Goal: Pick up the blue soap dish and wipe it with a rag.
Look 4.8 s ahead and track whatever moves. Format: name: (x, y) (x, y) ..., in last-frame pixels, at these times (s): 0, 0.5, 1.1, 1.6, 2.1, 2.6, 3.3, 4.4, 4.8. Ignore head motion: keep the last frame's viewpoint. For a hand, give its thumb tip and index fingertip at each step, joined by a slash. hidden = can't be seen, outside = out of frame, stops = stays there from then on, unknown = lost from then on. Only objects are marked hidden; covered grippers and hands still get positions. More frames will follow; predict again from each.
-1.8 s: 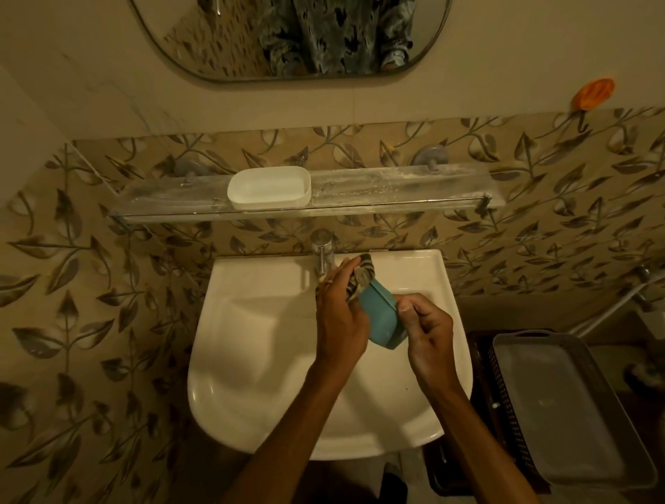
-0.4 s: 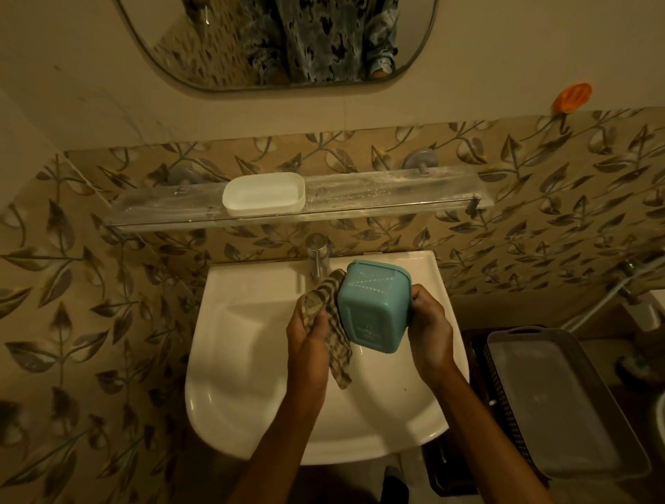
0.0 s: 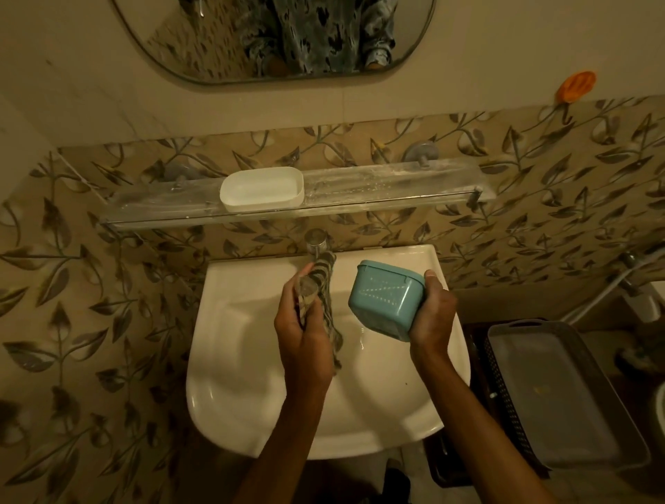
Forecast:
blue plastic soap dish: (387, 300) (386, 286) (390, 285) (370, 280) (370, 277) (369, 275) (372, 303) (382, 311) (369, 283)
checkered rag: (318, 299) (368, 306) (370, 301) (374, 306) (372, 303) (377, 306) (341, 330) (304, 311) (388, 321)
left hand: (313, 296)/(308, 267) (374, 325)/(384, 283) (381, 318)/(392, 278) (392, 325)/(406, 286) (394, 325)/(408, 284) (407, 335)/(421, 294) (331, 305)/(334, 276) (292, 302)/(296, 268) (426, 354)/(439, 304)
right hand: (432, 272)/(404, 288) (424, 275)/(401, 301) (423, 276)/(404, 301) (422, 284)/(403, 311) (422, 285)/(402, 308) (409, 275)/(396, 302) (400, 277)/(383, 297) (438, 280)/(407, 299) (423, 278)/(409, 305)

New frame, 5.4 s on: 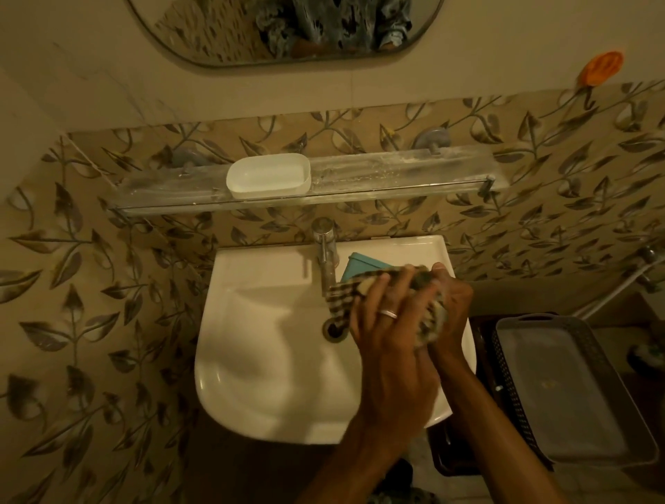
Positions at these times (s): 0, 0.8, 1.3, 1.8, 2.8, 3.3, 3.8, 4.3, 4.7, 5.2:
blue plastic soap dish: (366, 268) (409, 293) (398, 264) (372, 276) (386, 258) (389, 288) (380, 290) (388, 303) (371, 271) (383, 312)
checkered rag: (387, 299) (373, 282) (340, 309) (324, 292) (372, 294) (359, 281) (349, 271) (362, 283) (378, 308) (317, 288)
left hand: (419, 325)/(431, 277) (394, 303)/(410, 263) (319, 298)/(323, 285) (311, 275)/(316, 245) (402, 325)/(415, 280) (345, 300)/(356, 250) (337, 275)/(350, 232) (359, 291)/(371, 248) (426, 344)/(442, 302) (297, 268)/(311, 249)
right hand: (429, 268)/(416, 294) (437, 268)/(423, 286) (479, 250)/(424, 252) (398, 283)/(383, 260) (408, 258)/(392, 248) (427, 253)/(399, 280) (421, 257)/(399, 286) (420, 266)/(398, 293) (394, 298)/(404, 285) (437, 265)/(385, 281)

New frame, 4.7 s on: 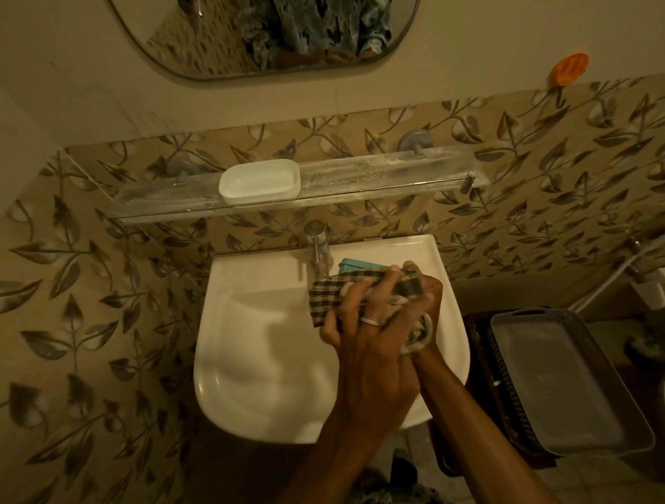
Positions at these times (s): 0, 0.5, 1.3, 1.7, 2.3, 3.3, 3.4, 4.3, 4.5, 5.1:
blue plastic soap dish: (361, 268) (374, 307) (387, 312) (379, 265) (387, 264) (388, 298) (391, 294) (389, 290) (398, 331) (397, 294)
checkered rag: (367, 300) (310, 286) (373, 286) (368, 309) (379, 314) (359, 288) (368, 312) (373, 349) (375, 303) (366, 356)
left hand: (413, 333)/(426, 292) (289, 268)/(303, 249) (366, 301)/(385, 253) (379, 338)/(404, 294) (382, 333)/(403, 297) (340, 314)/(355, 255) (356, 336)/(369, 280) (391, 379)/(426, 346) (384, 317)/(409, 269) (375, 379)/(401, 329)
right hand: (384, 293)/(393, 280) (424, 259)/(375, 277) (402, 261)/(375, 265) (417, 252)/(382, 254) (430, 247)/(393, 247) (426, 265)/(389, 265) (434, 266)/(394, 265) (438, 282)/(400, 284) (420, 285)/(386, 288) (449, 283)/(412, 284)

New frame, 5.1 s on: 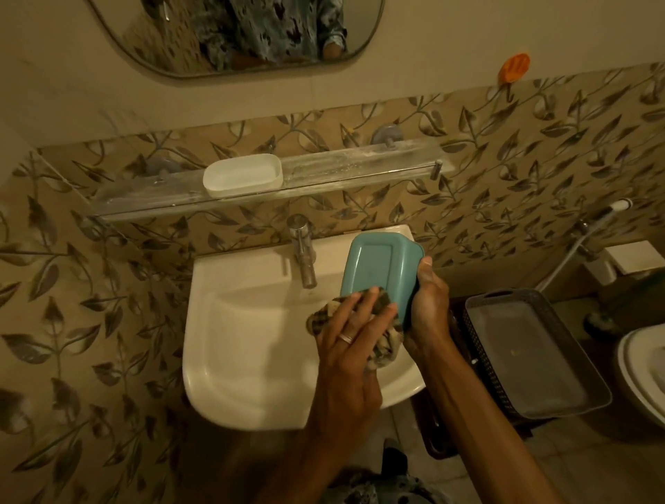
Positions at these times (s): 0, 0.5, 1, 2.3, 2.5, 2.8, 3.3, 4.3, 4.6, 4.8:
blue plastic soap dish: (380, 272) (376, 289) (342, 259) (334, 293) (334, 278) (324, 301) (344, 325) (350, 322) (334, 313) (342, 320)
checkered rag: (356, 324) (352, 265) (331, 304) (268, 287) (272, 326) (276, 359) (286, 354) (324, 292) (363, 333) (366, 349)
left hand: (366, 345)/(386, 296) (338, 280)/(359, 230) (368, 311)/(386, 265) (248, 267)/(238, 237) (260, 295)/(252, 270) (296, 314)/(285, 295) (312, 314)/(291, 286) (330, 293)/(313, 275) (372, 330)/(377, 326) (368, 350)/(380, 349)
right hand: (426, 258)/(393, 262) (406, 259)/(377, 263) (362, 280)/(361, 272) (360, 258)/(346, 283) (329, 292)/(335, 278) (314, 343)/(304, 333) (376, 299)/(362, 290) (360, 313)/(358, 295) (362, 306)/(360, 299) (378, 311)/(361, 312)

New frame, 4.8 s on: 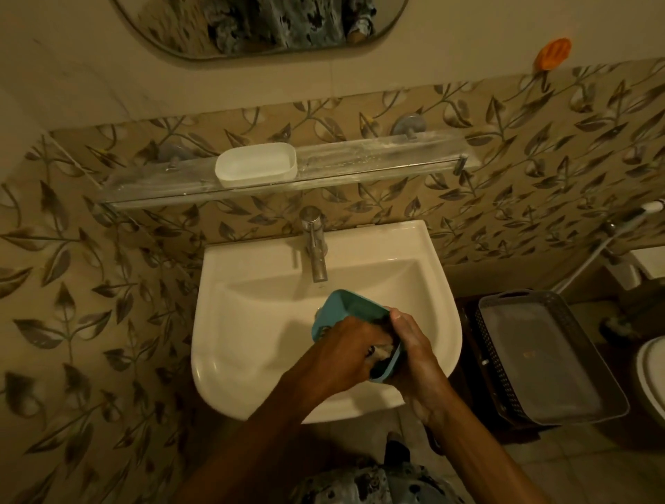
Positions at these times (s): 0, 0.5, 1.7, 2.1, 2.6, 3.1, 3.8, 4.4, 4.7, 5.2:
blue plastic soap dish: (354, 320) (386, 343) (399, 314) (373, 275) (405, 286) (390, 269) (389, 275) (377, 270) (379, 255) (372, 247)
checkered rag: (378, 351) (379, 334) (391, 309) (412, 296) (387, 277) (413, 305) (424, 317) (405, 312) (392, 301) (397, 296)
left hand: (380, 352)/(392, 351) (377, 341)/(378, 320) (379, 283)/(390, 288) (411, 311)/(423, 297) (385, 301)/(389, 272) (398, 307)/(425, 307) (418, 320)/(438, 313) (399, 316)/(416, 285) (384, 329)/(398, 272) (404, 307)/(410, 266)
right hand: (392, 313)/(374, 312) (397, 323)/(391, 314) (427, 297)/(413, 287) (426, 268)/(404, 261) (432, 261)/(411, 256) (427, 251)/(409, 247) (425, 257)/(408, 252) (410, 250)/(395, 243) (411, 241)/(401, 224) (410, 234)/(400, 217)

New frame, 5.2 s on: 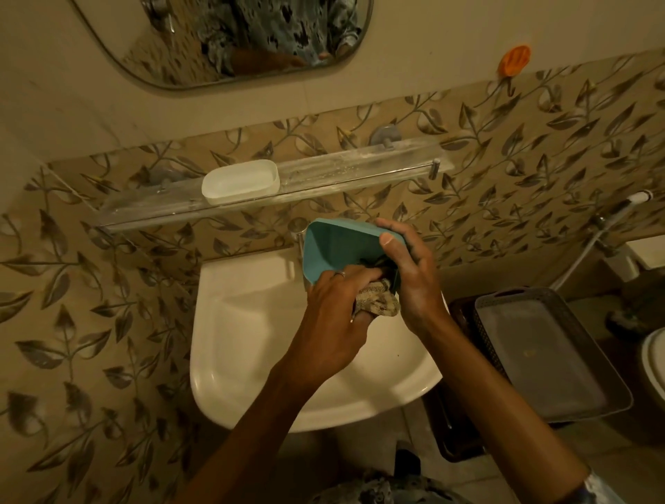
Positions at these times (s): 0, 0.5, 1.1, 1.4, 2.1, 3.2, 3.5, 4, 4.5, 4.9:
blue plastic soap dish: (349, 253) (358, 272) (367, 278) (368, 275) (361, 283) (363, 277) (358, 286) (358, 305) (372, 275) (364, 279)
checkered rag: (375, 297) (361, 310) (378, 318) (369, 319) (364, 327) (357, 323) (356, 326) (331, 307) (362, 318) (350, 313)
left hand: (382, 308)/(386, 268) (346, 336)/(374, 310) (384, 324)/(397, 302) (350, 325)/(381, 293) (344, 351)/(371, 315) (358, 336)/(369, 295) (360, 328)/(365, 299) (334, 288)/(355, 272) (351, 332)/(368, 288) (353, 304)/(370, 284)
right hand: (382, 237)/(375, 222) (396, 261)/(354, 261) (391, 245)/(362, 255) (389, 248)/(360, 251) (371, 249)/(355, 255) (378, 250)/(362, 246) (375, 260)/(359, 257) (359, 285)/(351, 275) (386, 249)/(369, 250) (379, 259)/(367, 253)

